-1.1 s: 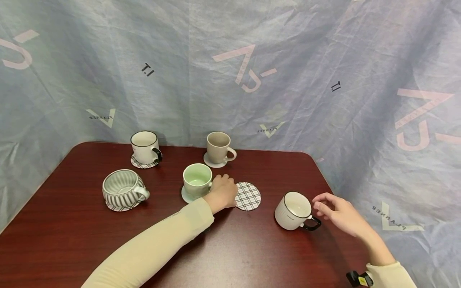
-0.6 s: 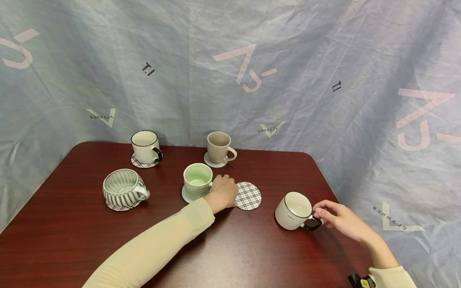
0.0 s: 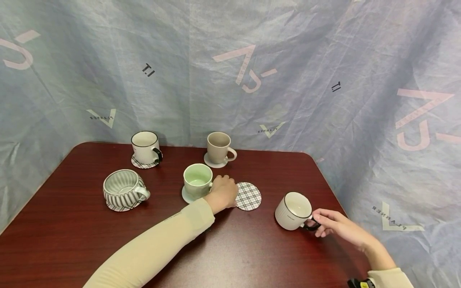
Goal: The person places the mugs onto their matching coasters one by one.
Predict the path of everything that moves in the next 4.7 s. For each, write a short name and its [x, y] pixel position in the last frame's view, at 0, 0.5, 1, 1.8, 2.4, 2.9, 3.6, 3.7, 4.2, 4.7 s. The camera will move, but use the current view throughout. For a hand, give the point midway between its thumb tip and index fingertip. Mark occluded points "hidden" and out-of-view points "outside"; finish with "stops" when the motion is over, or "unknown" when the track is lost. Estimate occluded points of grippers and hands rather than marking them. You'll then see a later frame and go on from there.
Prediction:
white mug with black rim and handle: [294, 211] [294, 211] [294, 210] [278, 195] [265, 189] [259, 187] [254, 186] stops
right hand: [314, 221] [314, 227] [318, 225] [302, 209] [286, 201] [279, 200] [273, 197] stops

